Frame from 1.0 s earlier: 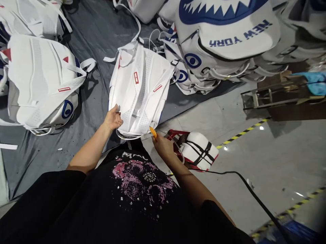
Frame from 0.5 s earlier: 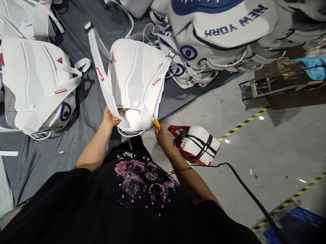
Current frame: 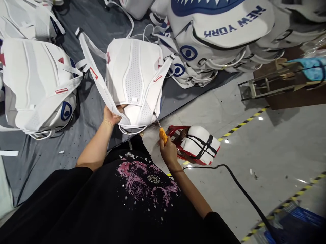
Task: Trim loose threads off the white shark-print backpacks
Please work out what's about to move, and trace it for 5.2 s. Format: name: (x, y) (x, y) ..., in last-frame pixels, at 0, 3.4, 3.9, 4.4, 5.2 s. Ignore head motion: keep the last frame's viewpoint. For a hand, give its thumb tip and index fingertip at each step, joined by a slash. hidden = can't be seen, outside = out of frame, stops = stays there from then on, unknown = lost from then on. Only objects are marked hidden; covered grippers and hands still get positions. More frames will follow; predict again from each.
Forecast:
orange corded hand tool with thin metal tip: (164, 135) hidden hidden (151, 111) (154, 101)
white shark-print backpack: (134, 83) (133, 87) (133, 84) (145, 74) (154, 68)
left hand: (110, 100)/(116, 105) (140, 63)/(137, 77) (122, 66)/(122, 76) (147, 61)/(141, 72) (155, 51)/(144, 61)

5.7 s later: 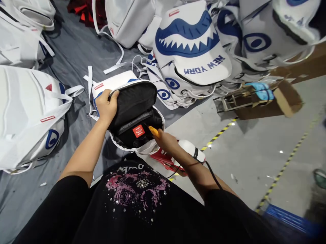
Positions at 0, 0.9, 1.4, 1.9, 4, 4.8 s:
orange corded hand tool with thin metal tip: (154, 131) (153, 117) (152, 109) (149, 143) (160, 114) (180, 120)
white shark-print backpack: (127, 112) (127, 112) (127, 111) (130, 115) (132, 105) (129, 103)

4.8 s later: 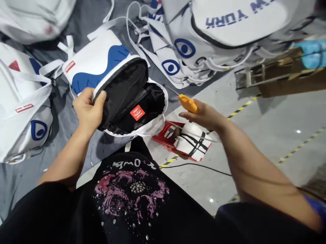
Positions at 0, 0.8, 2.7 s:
orange corded hand tool with thin metal tip: (188, 103) (166, 144) (161, 116)
white shark-print backpack: (115, 85) (123, 80) (134, 84)
left hand: (104, 92)/(99, 101) (94, 93)/(90, 102) unknown
right hand: (176, 113)/(178, 109) (166, 137)/(163, 138) (160, 121)/(150, 121)

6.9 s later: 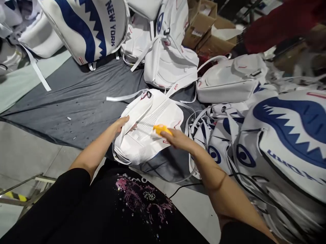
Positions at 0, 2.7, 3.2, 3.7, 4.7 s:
orange corded hand tool with thin metal tip: (162, 129) (154, 169) (147, 191) (137, 177) (155, 177)
white shark-print backpack: (148, 127) hidden (152, 120) stops
right hand: (163, 128)/(165, 134) (151, 172)/(153, 174) (141, 190)/(143, 192) (132, 182)/(134, 184) (152, 180)/(151, 176)

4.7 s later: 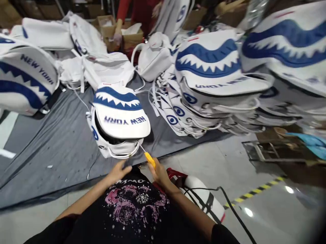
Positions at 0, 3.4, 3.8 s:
orange corded hand tool with thin metal tip: (150, 159) (149, 131) (160, 131)
right hand: (148, 164)/(147, 161) (143, 135)/(147, 134) (157, 139)/(163, 138)

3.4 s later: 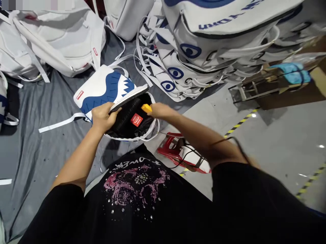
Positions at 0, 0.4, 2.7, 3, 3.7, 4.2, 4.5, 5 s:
orange corded hand tool with thin metal tip: (147, 108) (162, 106) hidden hidden (138, 109) (85, 101) (79, 113) (84, 88)
white shark-print backpack: (116, 103) (114, 105) outside stops
white shark-print backpack: (65, 37) (65, 37) (66, 36) (64, 36) (91, 129) (86, 137) (76, 138) (57, 145)
left hand: (119, 108)/(116, 109) (106, 101)/(105, 105) (101, 63)/(96, 61) (103, 66)/(100, 65) (52, 130)/(57, 124) (76, 152)/(81, 149) (63, 152)/(80, 149) (92, 143)/(79, 136)
right hand: (143, 115)/(146, 112) (161, 116)/(167, 113) unknown

